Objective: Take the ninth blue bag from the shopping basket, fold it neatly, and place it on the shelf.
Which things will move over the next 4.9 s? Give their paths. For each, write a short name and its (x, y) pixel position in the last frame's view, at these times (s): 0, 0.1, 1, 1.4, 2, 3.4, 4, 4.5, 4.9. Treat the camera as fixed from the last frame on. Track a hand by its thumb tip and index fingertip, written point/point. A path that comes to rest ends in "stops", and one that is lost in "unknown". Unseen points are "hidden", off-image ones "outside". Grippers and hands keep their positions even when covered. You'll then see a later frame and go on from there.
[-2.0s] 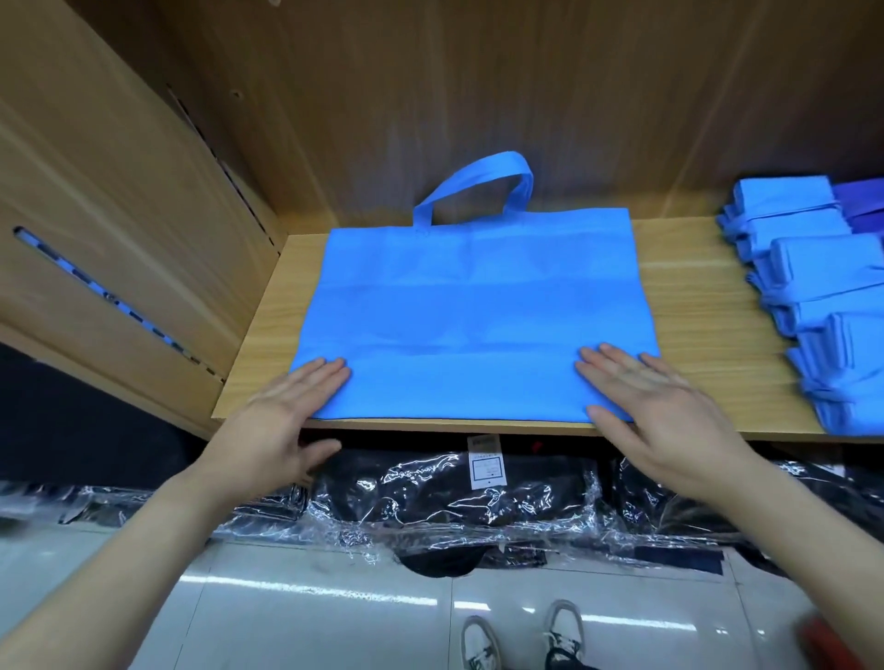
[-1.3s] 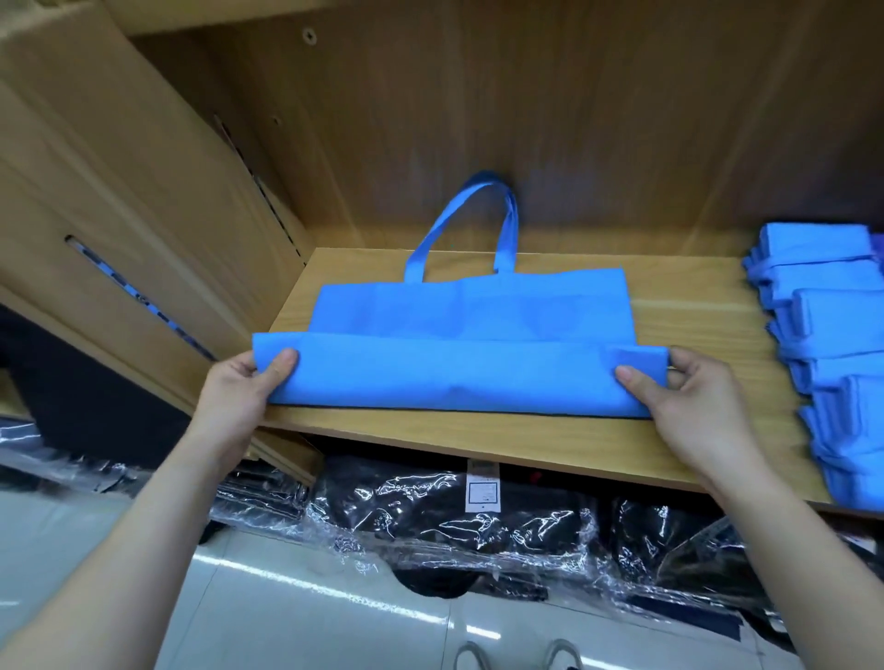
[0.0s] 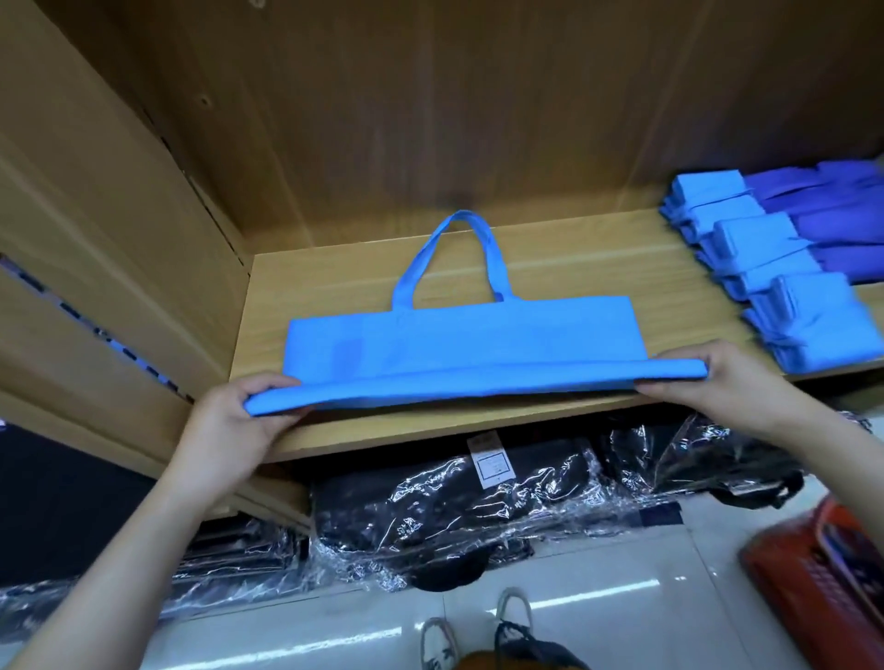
blue fabric tote bag: (467, 352) (469, 353) (471, 369) (461, 356) (447, 344) (445, 345) (435, 379) (428, 340) (430, 326)
left hand: (305, 406)/(310, 393) (306, 381)/(299, 380) (312, 383)/(340, 364) (374, 496)/(382, 418) (378, 449)/(400, 387) (419, 391)/(426, 356) (446, 437)/(445, 395) (418, 366)/(398, 362) (409, 320)/(373, 250)
right hand: (636, 388)/(636, 391) (628, 365)/(635, 382) (582, 341)/(632, 305) (568, 255)/(560, 195) (467, 397)/(440, 357) (448, 373)/(458, 322) (431, 339)/(431, 285) (443, 329)/(431, 299) (461, 321)/(421, 289)

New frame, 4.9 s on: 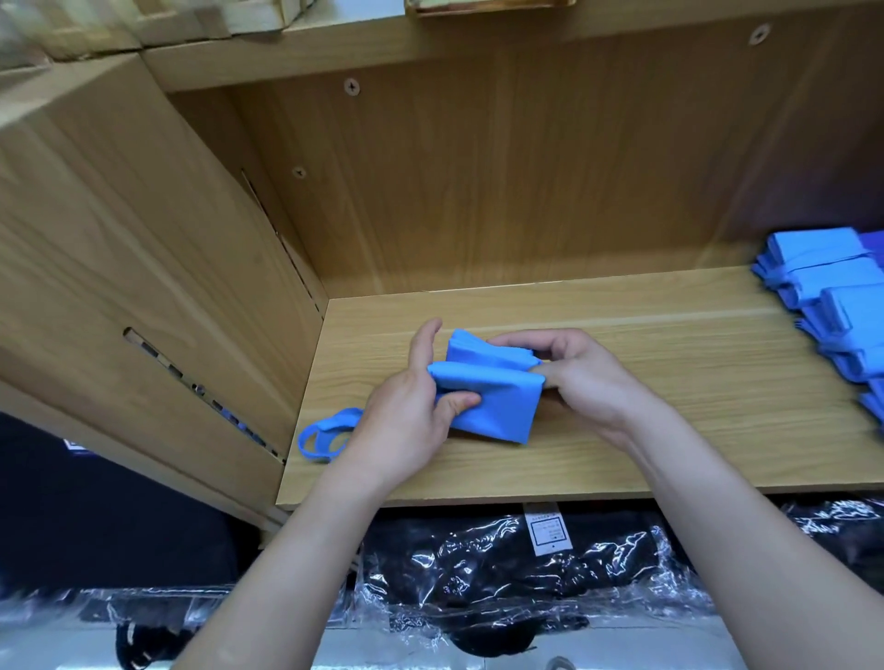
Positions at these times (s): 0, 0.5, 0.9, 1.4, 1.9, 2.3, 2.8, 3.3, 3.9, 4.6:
blue fabric tote bag: (490, 391) (467, 403) (490, 403) (508, 408) (508, 418) (558, 398) (583, 388) (615, 405) (571, 415) (564, 464)
left hand: (470, 384)/(439, 311) (448, 376)/(466, 347) (475, 398)/(469, 351) (492, 415)/(500, 369) (495, 417)/(487, 384) (430, 415)/(441, 349) (517, 438)/(513, 391) (490, 467)/(485, 395) (496, 398)/(519, 308) (507, 361)/(515, 327)
right hand: (523, 387)/(484, 352) (475, 393)/(471, 417) (510, 409)/(531, 369) (489, 436)/(532, 409) (506, 393)/(523, 391) (532, 396)/(552, 360) (547, 380)/(574, 350) (583, 388)/(605, 371) (557, 402)/(580, 381) (533, 441)/(503, 402)

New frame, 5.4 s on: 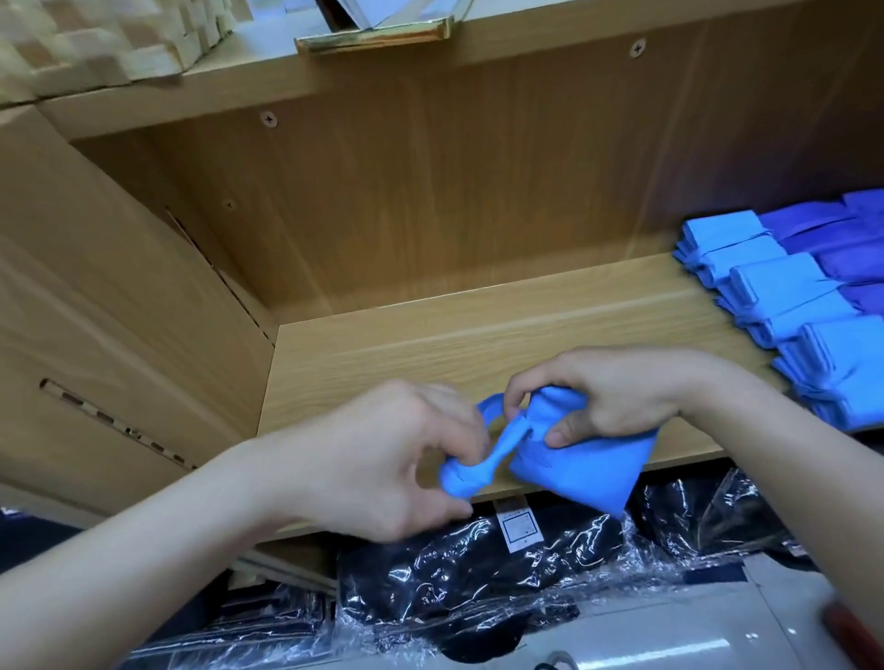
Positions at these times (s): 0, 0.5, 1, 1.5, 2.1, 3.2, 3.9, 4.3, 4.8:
blue fabric tote bag: (580, 453) (526, 454) (498, 427) (527, 419) (549, 417) (541, 373) (561, 315) (535, 337) (546, 347)
left hand: (466, 505)/(445, 490) (467, 412)/(470, 301) (484, 386)/(475, 316) (436, 401)/(480, 332) (478, 406)/(511, 341) (518, 400)/(490, 380) (551, 370)/(543, 357) (510, 325)/(516, 335) (532, 368)/(486, 321)
right hand: (538, 448)/(503, 424) (520, 461)/(465, 365) (498, 425)/(444, 371) (526, 411)/(477, 382) (538, 405)/(520, 344) (544, 343)/(557, 315) (552, 310)/(577, 288) (535, 359)/(573, 264) (550, 368)/(563, 302)

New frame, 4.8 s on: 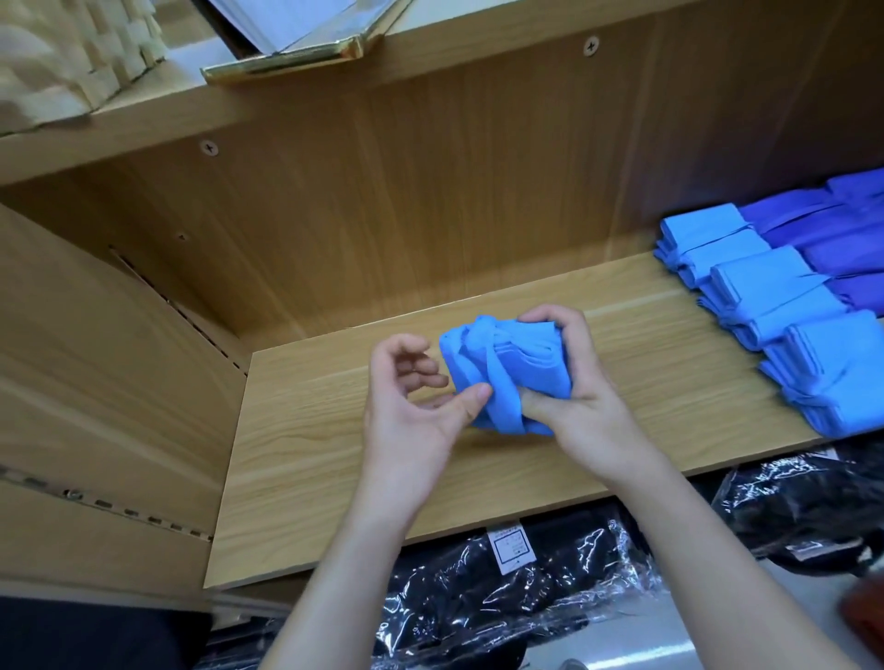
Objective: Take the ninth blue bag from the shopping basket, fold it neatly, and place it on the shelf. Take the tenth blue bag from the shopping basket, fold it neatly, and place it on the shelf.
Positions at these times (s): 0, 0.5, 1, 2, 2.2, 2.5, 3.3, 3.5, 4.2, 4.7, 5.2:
blue fabric tote bag: (507, 373) (504, 390) (504, 394) (500, 418) (517, 443) (554, 440) (586, 320) (595, 292) (600, 277) (600, 277) hidden
left hand: (494, 395)/(444, 347) (474, 399)/(497, 370) (513, 432)/(479, 364) (462, 408)/(476, 389) (479, 434)/(490, 416) (523, 422)/(516, 406) (638, 338)/(615, 290) (651, 300)/(626, 257) (670, 286)/(680, 282) outside outside
right hand: (512, 396)/(519, 326) (555, 418)/(501, 330) (518, 358)/(504, 333) (517, 418)/(501, 369) (524, 427)/(515, 396) (584, 420)/(565, 363) (726, 253)/(707, 225) (705, 247)/(687, 230) outside outside outside

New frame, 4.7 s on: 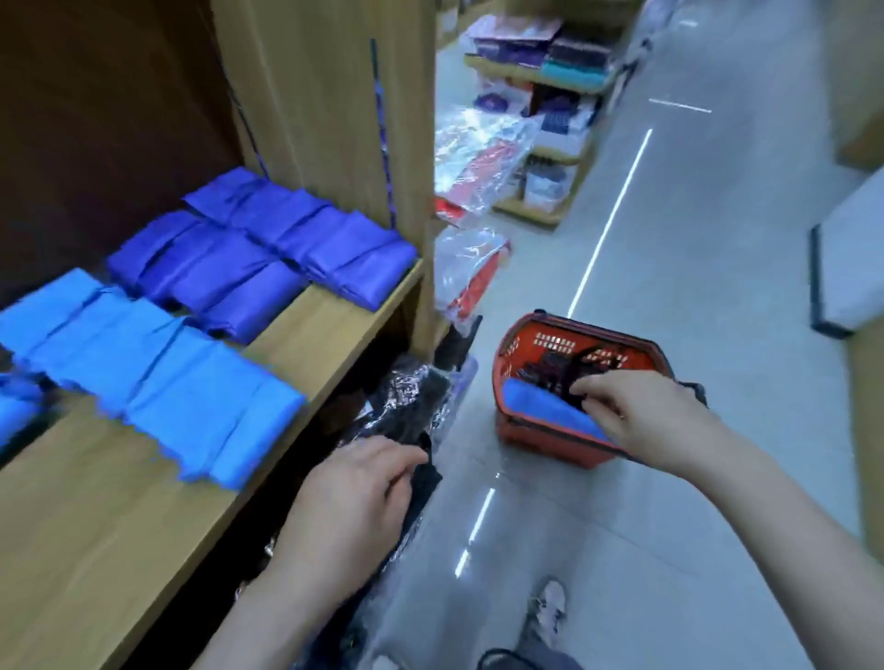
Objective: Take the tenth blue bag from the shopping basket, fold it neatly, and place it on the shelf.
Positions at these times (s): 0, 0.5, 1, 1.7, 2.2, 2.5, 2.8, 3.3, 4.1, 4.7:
blue fabric tote bag: (550, 409) (550, 409) (550, 409) (562, 401) (632, 339) (671, 276) (697, 253) (665, 243) outside hidden
left hand: (405, 473)/(426, 463) (570, 402)/(580, 402) (565, 372)/(568, 377) (549, 386)/(548, 385) (629, 313)/(632, 319) (639, 227)/(646, 224) (790, 244)/(747, 212) (655, 218)/(686, 183) unknown
right hand: (587, 402)/(567, 396) (759, 414)/(750, 395) (648, 391)/(651, 385) (603, 400)/(603, 408) (645, 303)/(635, 314) (708, 283)/(706, 280) (734, 217)/(726, 196) (774, 166)/(726, 142) (520, 514)/(544, 471) unknown

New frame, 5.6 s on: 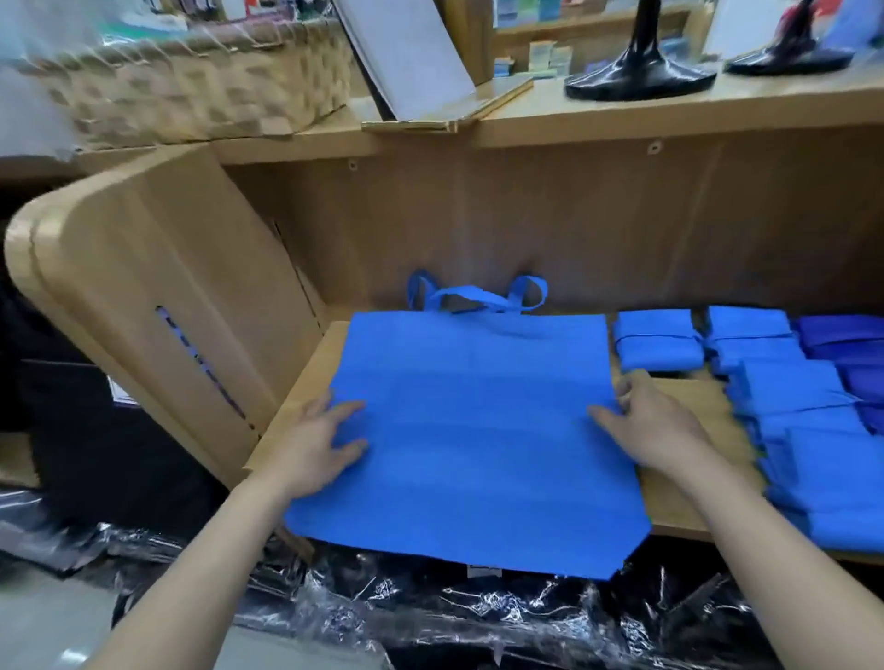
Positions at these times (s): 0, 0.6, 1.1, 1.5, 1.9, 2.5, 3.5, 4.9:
blue fabric tote bag: (472, 435) (451, 405) (452, 395) (448, 403) (447, 392) (445, 398) (452, 410) (451, 424)
left hand: (361, 440)/(364, 402) (325, 347)/(340, 305) (372, 473)/(383, 421) (349, 523)/(367, 428) (312, 484)/(336, 461) (325, 450)/(310, 426) (303, 480)/(339, 447) (356, 456)/(370, 427)
right hand: (589, 407)/(617, 401) (560, 396)/(580, 344) (524, 399)/(536, 368) (531, 545)/(517, 455) (574, 493)/(561, 468) (567, 452)/(591, 465) (579, 513)/(544, 477) (556, 456)/(552, 435)

